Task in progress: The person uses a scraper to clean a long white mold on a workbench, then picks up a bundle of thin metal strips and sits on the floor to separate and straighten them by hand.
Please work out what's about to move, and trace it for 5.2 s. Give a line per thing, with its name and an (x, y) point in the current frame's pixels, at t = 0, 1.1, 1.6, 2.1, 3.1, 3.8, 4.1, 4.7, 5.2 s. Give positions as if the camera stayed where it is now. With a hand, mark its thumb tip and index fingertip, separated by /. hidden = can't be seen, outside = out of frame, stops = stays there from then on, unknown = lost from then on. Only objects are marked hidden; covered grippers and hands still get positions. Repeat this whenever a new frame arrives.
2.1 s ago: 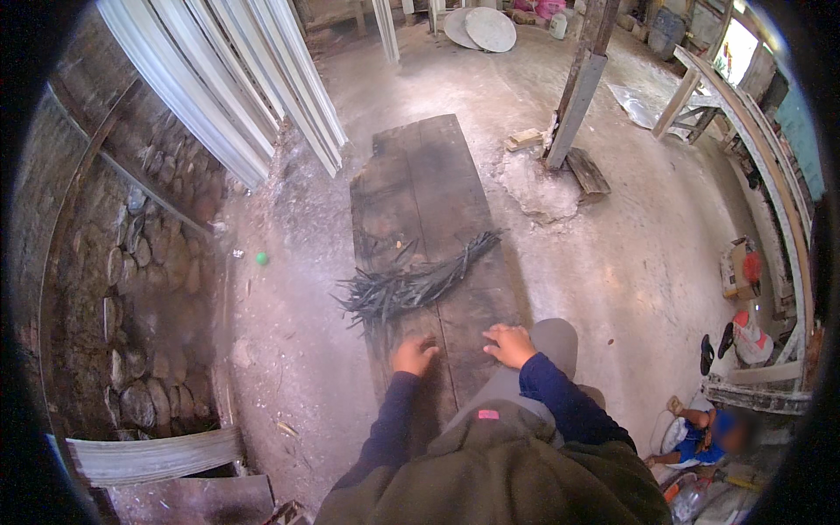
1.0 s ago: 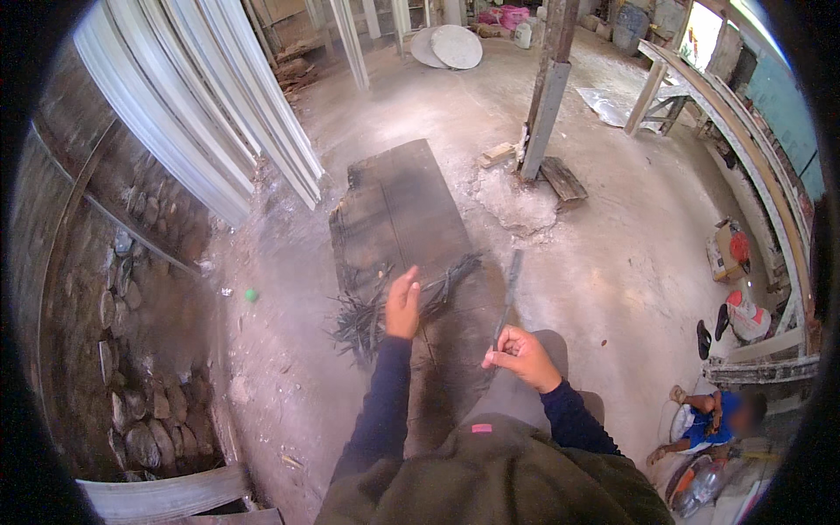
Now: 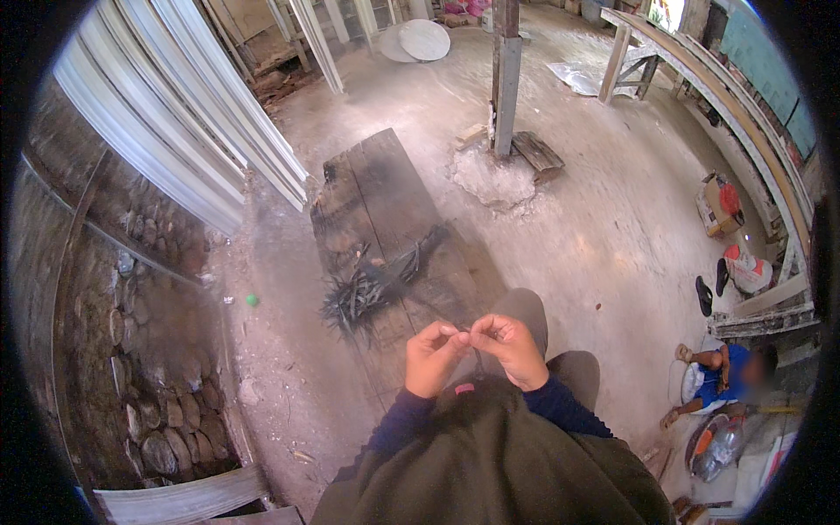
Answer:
thin dark strip: (470, 339) (450, 319) (414, 299) (433, 319) (458, 343) (561, 271) (466, 289) (447, 341) (505, 284)
left hand: (466, 338)/(461, 337) (452, 338)/(448, 326) (447, 344)/(441, 317) (447, 336)/(445, 338) (424, 333)/(425, 336) (386, 278)/(384, 274) (403, 279)/(388, 255) (387, 345)/(386, 338) (404, 341)/(400, 338)
right hand: (473, 338)/(474, 339) (463, 347)/(474, 332) (460, 346)/(477, 332) (458, 336)/(465, 326) (475, 328)/(478, 319) (567, 284)/(567, 270) (515, 301)/(508, 292) (506, 338)/(508, 339) (571, 281)/(559, 262)

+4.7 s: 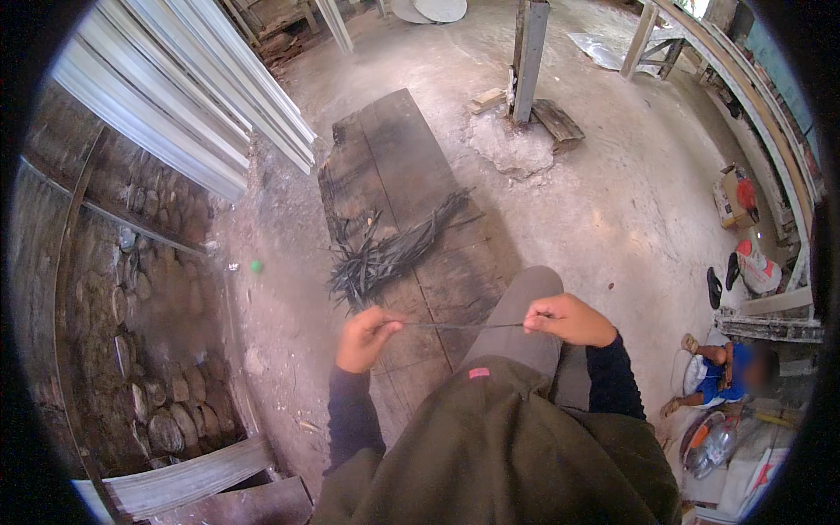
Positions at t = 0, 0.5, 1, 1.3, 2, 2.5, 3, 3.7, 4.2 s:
thin dark strip: (466, 325) (534, 270) (481, 300) (479, 304) (469, 313) (462, 314) (473, 326) (471, 324) (464, 327)
left hand: (401, 327)/(400, 320) (418, 321)/(414, 318) (468, 304)/(471, 304) (463, 309)/(466, 308) (464, 313)/(465, 313) (454, 310)/(452, 312) (467, 321)/(461, 321) (471, 343)/(459, 316) (469, 345)/(449, 312)
right hand: (530, 327)/(530, 327) (605, 273)/(594, 251) (485, 315)/(486, 318) (479, 323)/(479, 321) (478, 324)/(479, 318) (480, 331)/(473, 323) (488, 329)/(479, 319) (478, 324)/(477, 320) (481, 333)/(474, 327)

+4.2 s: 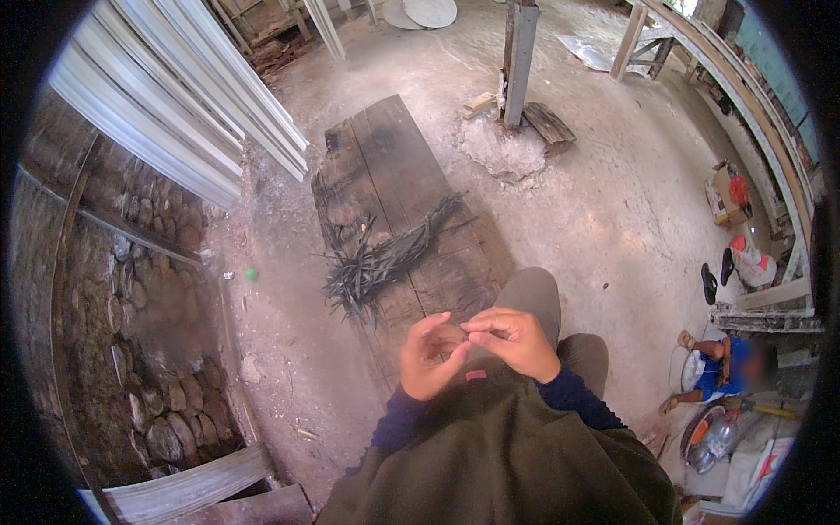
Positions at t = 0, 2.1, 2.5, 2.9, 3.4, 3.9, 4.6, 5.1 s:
thin dark strip: (459, 328) (470, 338) (461, 345) (442, 347) (493, 319) (451, 351) (504, 330) (446, 363)
left hand: (465, 347)/(445, 314) (461, 341)/(460, 329) (462, 338)/(459, 331) (423, 321)/(421, 321) (477, 356)/(468, 325) (449, 331)/(445, 330) (476, 363)/(467, 358) (435, 319)/(434, 314)
right hand: (477, 334)/(470, 328) (477, 334)/(470, 332) (471, 337)/(474, 333) (456, 350)/(468, 341) (483, 324)/(486, 317) (526, 353)/(508, 334) (529, 317)/(531, 301) (494, 382)/(487, 373)

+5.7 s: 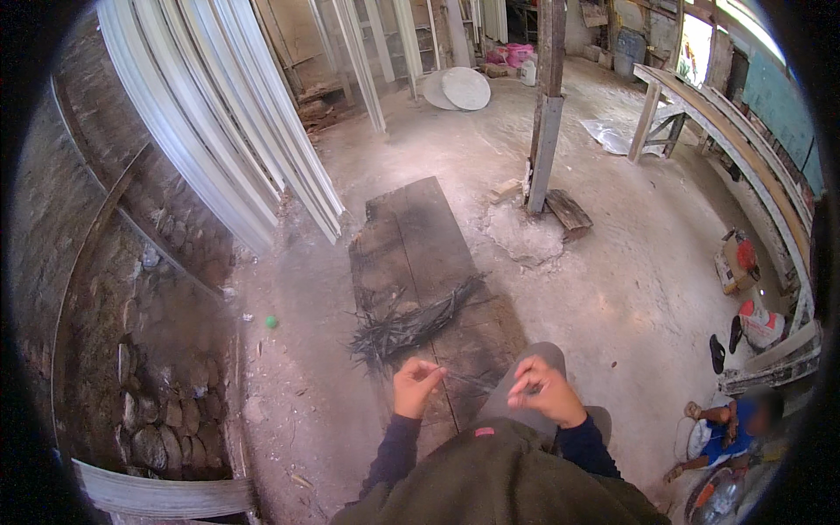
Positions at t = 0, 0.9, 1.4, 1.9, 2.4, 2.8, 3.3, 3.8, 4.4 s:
thin dark strip: (475, 382) (516, 377) (489, 388) (484, 383) (502, 387) (481, 390) (511, 380) (456, 399) (513, 383)
left hand: (445, 374)/(440, 372) (489, 405)/(483, 399) (470, 380)/(467, 381) (453, 384)/(447, 387) (483, 406)/(484, 405) (450, 374)/(446, 369) (493, 407)/(492, 407) (436, 371)/(431, 369) (509, 435)/(505, 432)
right hand: (515, 402)/(509, 388) (543, 365)/(545, 358) (510, 411)/(511, 409) (523, 388)/(521, 380) (519, 383)/(517, 375) (522, 410)/(516, 402) (526, 368)/(529, 364) (491, 431)/(487, 426) (509, 355)/(508, 347)

